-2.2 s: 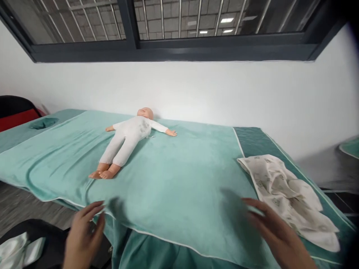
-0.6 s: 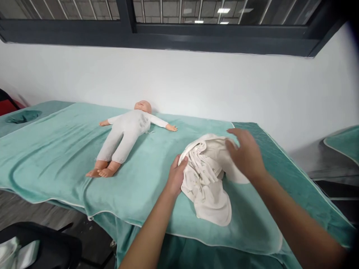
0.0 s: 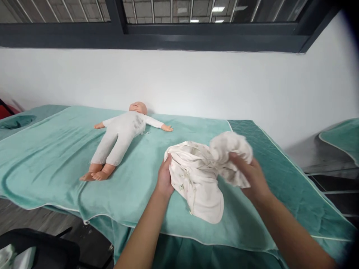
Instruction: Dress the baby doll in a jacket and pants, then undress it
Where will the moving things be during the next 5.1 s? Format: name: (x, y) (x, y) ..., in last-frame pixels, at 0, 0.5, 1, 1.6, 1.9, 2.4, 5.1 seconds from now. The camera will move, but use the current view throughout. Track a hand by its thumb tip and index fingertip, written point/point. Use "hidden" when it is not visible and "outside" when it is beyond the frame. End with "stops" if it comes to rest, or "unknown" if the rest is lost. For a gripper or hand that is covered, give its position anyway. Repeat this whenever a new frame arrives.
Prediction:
cream printed baby jacket: (195, 176) (199, 175) (199, 177) (195, 179) (196, 158) (204, 154) (196, 165)
cream printed baby pants: (231, 155) (273, 174) (289, 189) stops
left hand: (173, 154)/(178, 150) (175, 154)/(178, 150) (177, 155)/(178, 151) (200, 143)/(198, 144) (196, 132)/(199, 130) (151, 137)/(154, 134) (167, 173)/(173, 171)
right hand: (230, 153)/(226, 147) (275, 179)/(279, 177) (234, 190)/(234, 171) (218, 163)/(217, 139) (217, 128)/(208, 126) (272, 141)/(258, 133) unknown

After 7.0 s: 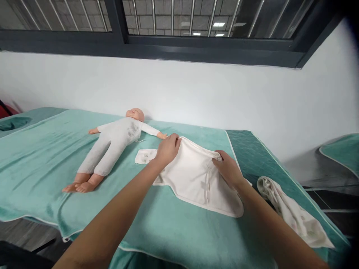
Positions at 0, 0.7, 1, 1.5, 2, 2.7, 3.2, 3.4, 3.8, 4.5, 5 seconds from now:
cream printed baby jacket: (194, 172) (216, 169) (223, 174) (197, 175) (196, 175) (193, 170) (195, 168) (195, 165) stops
left hand: (179, 139)/(178, 140) (169, 142)/(170, 137) (160, 150)/(159, 148) (176, 151)/(178, 145) (186, 169)/(192, 165) (180, 153)/(180, 140) (184, 152)/(181, 141) (184, 148)/(178, 139) (186, 144)/(180, 136) (187, 145)/(181, 140) (186, 145)/(180, 141)
right hand: (214, 158)/(212, 153) (281, 151)/(260, 142) (302, 161)/(287, 155) (220, 161)/(216, 150) (204, 164)/(204, 158) (205, 162)/(207, 155) (209, 154)/(213, 145) (205, 150)/(208, 142) (203, 148)/(210, 138) (200, 149)/(207, 142) (199, 150)/(207, 143)

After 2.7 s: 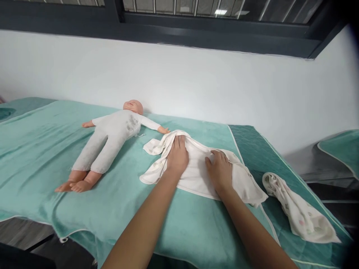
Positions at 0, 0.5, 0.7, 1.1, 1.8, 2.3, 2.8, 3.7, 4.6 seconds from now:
cream printed baby jacket: (197, 166) (199, 164) (198, 160) (198, 156) (197, 157) (196, 158) (198, 158) (201, 159) (206, 159)
left hand: (184, 149)/(183, 135) (187, 147)/(184, 136) (187, 143)/(181, 134) (189, 139)/(182, 131) stops
right hand: (209, 158)/(211, 151) (214, 150)/(217, 140) (209, 146)/(212, 137) (207, 143)/(214, 133) (204, 144)/(211, 137) (203, 145)/(210, 138) (206, 145)/(208, 144) (214, 178)/(218, 184) (228, 155)/(227, 159)

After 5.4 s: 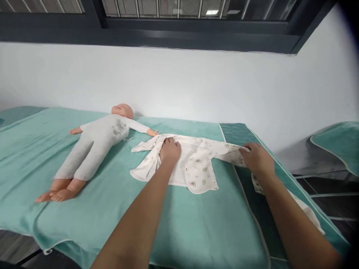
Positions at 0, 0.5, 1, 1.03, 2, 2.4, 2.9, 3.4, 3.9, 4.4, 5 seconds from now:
cream printed baby jacket: (190, 160) (188, 161) (190, 166) (192, 166) (180, 158) (181, 158) (184, 159) stops
left hand: (177, 142)/(172, 139) (177, 142)/(172, 140) (188, 151)/(186, 155) (190, 153)/(187, 156) (217, 174)/(217, 170) (217, 178)/(216, 179) (222, 186)/(224, 173) (217, 187)/(221, 182) (232, 195)/(223, 183) (226, 196)/(223, 195) (232, 200)/(232, 195)
right hand: (241, 149)/(242, 149) (219, 152)/(215, 148) (200, 150)/(199, 148) (201, 150)/(200, 147) (208, 145)/(209, 148) (206, 162)/(205, 157) (217, 145)/(215, 145) (220, 144)/(219, 140) (218, 143)/(217, 140) (221, 146)/(221, 144) (215, 164)/(209, 158)

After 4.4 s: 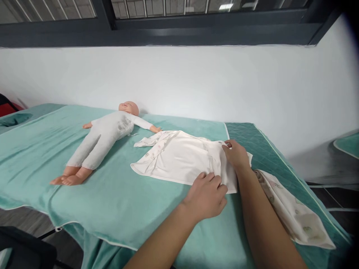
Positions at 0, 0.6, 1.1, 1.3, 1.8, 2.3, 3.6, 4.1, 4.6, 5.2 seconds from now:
cream printed baby jacket: (188, 158) (186, 158) (186, 158) (181, 158) (176, 162) (179, 160) (188, 160) (182, 164) (189, 162) (189, 162)
left hand: (223, 195)/(220, 194) (230, 200)/(231, 195) (143, 152)/(145, 142) (140, 148)/(143, 141) (132, 143)/(140, 138) (145, 165)/(151, 159) (160, 177)/(167, 169) (132, 168)/(123, 161) (151, 171)/(154, 170) (167, 175)/(164, 184)
right hand: (224, 145)/(224, 143) (214, 162)/(209, 156) (210, 168)/(211, 151) (178, 157)/(180, 144) (172, 148)/(177, 140) (180, 150)/(186, 143) (180, 141)/(182, 138) (162, 141)/(162, 135) (160, 145)/(162, 138) (173, 150)/(177, 141)

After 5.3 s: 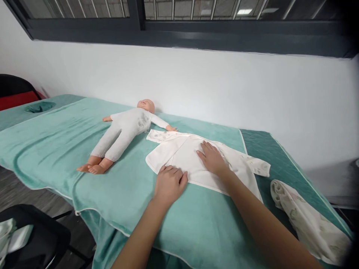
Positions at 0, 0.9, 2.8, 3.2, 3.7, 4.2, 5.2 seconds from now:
baby doll with white cloth body: (130, 123) (130, 123) (125, 123) (153, 120) (203, 148) (198, 147) (198, 147)
left hand: (185, 173)/(181, 181) (195, 144)/(195, 141) (113, 122)/(124, 130) (144, 121)/(154, 127) (193, 153)/(196, 152) (179, 147)/(181, 150) (180, 159)/(191, 159)
right hand: (198, 151)/(201, 144) (205, 150)/(206, 143) (140, 105)/(149, 111) (171, 98)/(179, 103) (214, 125)/(217, 126) (212, 119)/(217, 117) (179, 127)/(179, 128)

